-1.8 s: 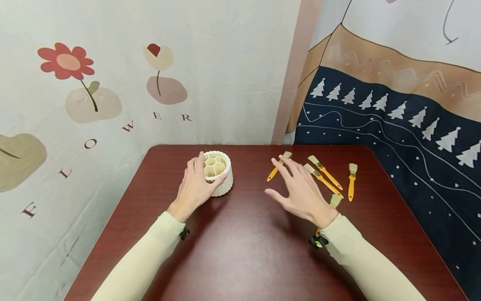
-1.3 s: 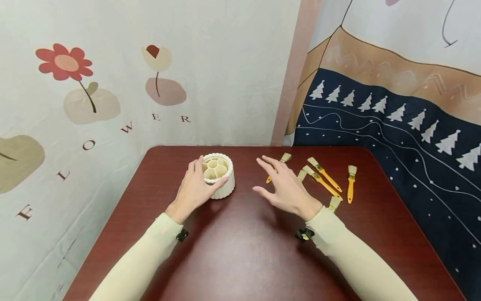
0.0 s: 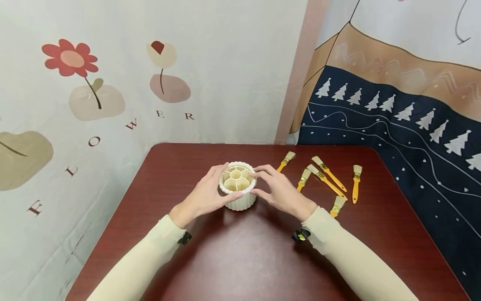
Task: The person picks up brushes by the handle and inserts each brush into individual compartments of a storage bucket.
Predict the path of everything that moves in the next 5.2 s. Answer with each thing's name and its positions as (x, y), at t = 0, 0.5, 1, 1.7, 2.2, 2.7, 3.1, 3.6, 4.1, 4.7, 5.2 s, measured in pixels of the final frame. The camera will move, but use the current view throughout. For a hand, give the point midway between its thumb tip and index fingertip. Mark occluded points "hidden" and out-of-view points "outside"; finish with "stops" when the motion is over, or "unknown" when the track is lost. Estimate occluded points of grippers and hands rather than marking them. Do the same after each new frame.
white ribbed compartment bucket: (238, 185) (250, 192) (258, 193) stops
left hand: (229, 178) (242, 185) (248, 187) stops
right hand: (244, 185) (258, 194) (265, 195) (277, 166) (280, 163) (280, 161) (279, 164) (280, 165) stops

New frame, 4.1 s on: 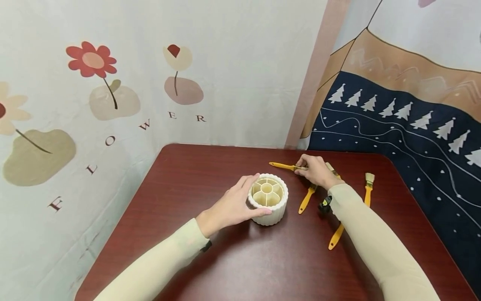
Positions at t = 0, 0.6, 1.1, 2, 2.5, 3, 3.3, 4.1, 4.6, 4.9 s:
yellow-handled paintbrush: (289, 167) (292, 168) (297, 170) (300, 168) (297, 172) (281, 191) (276, 200) (272, 203) (271, 202) (265, 203)
right hand: (291, 169) (292, 168) (294, 167) (298, 164) (296, 168) (277, 189) (269, 202) (265, 205) (266, 205) (272, 202)

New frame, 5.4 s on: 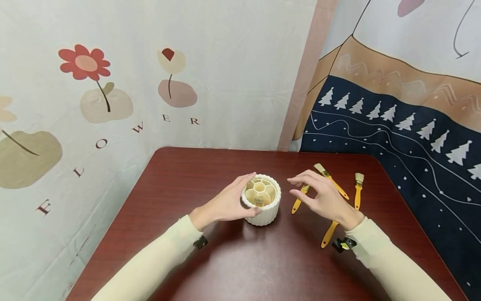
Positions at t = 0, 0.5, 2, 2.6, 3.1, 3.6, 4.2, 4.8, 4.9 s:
yellow-handled paintbrush: (303, 192) (303, 192) (304, 191) (308, 190) (305, 184) (293, 183) (294, 188) (280, 188) (273, 193)
left hand: (251, 191) (250, 191) (248, 196) (247, 195) (247, 194) (246, 194) (244, 191) (242, 196) (244, 197)
right hand: (284, 189) (296, 185) (299, 192) (300, 192) (298, 185) (295, 178) (295, 171) (295, 166) (291, 169)

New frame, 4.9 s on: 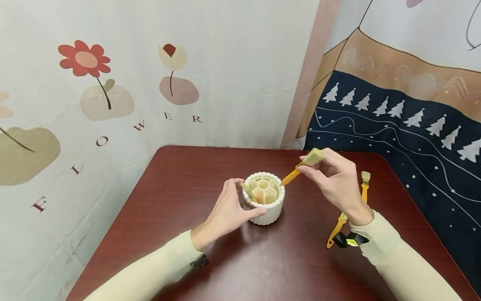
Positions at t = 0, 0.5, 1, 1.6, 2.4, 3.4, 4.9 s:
yellow-handled paintbrush: (300, 169) (284, 180) (276, 185) (273, 192) (268, 199) (268, 199) (258, 199)
right hand: (296, 166) (280, 181) (270, 186) (266, 194) (263, 204) (262, 205) (279, 195)

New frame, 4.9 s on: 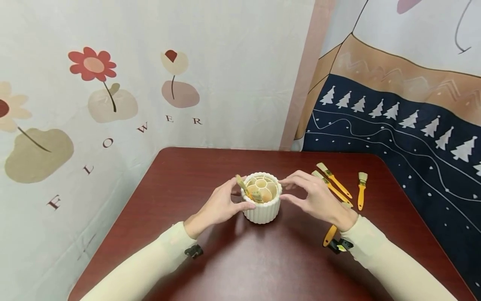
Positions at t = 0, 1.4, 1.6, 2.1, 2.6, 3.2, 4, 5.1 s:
yellow-handled paintbrush: (334, 227) (334, 227) (334, 227) (335, 221) (335, 219) (331, 207) (325, 184) (320, 179)
right hand: (275, 193) (319, 201) (324, 211) (328, 222) (330, 221) (327, 210) (321, 185) (316, 179)

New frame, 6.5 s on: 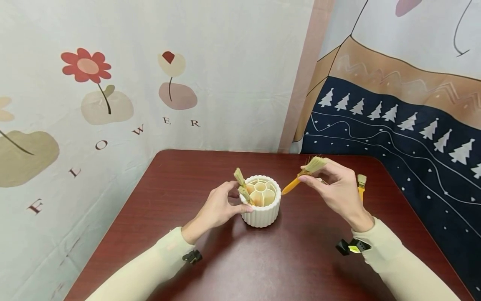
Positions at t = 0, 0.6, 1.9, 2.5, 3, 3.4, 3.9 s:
yellow-handled paintbrush: (301, 177) (285, 183) (271, 196) (267, 199) (266, 201) stops
right hand: (297, 176) (282, 183) (264, 202) (262, 206) (264, 204) (267, 205) (283, 194)

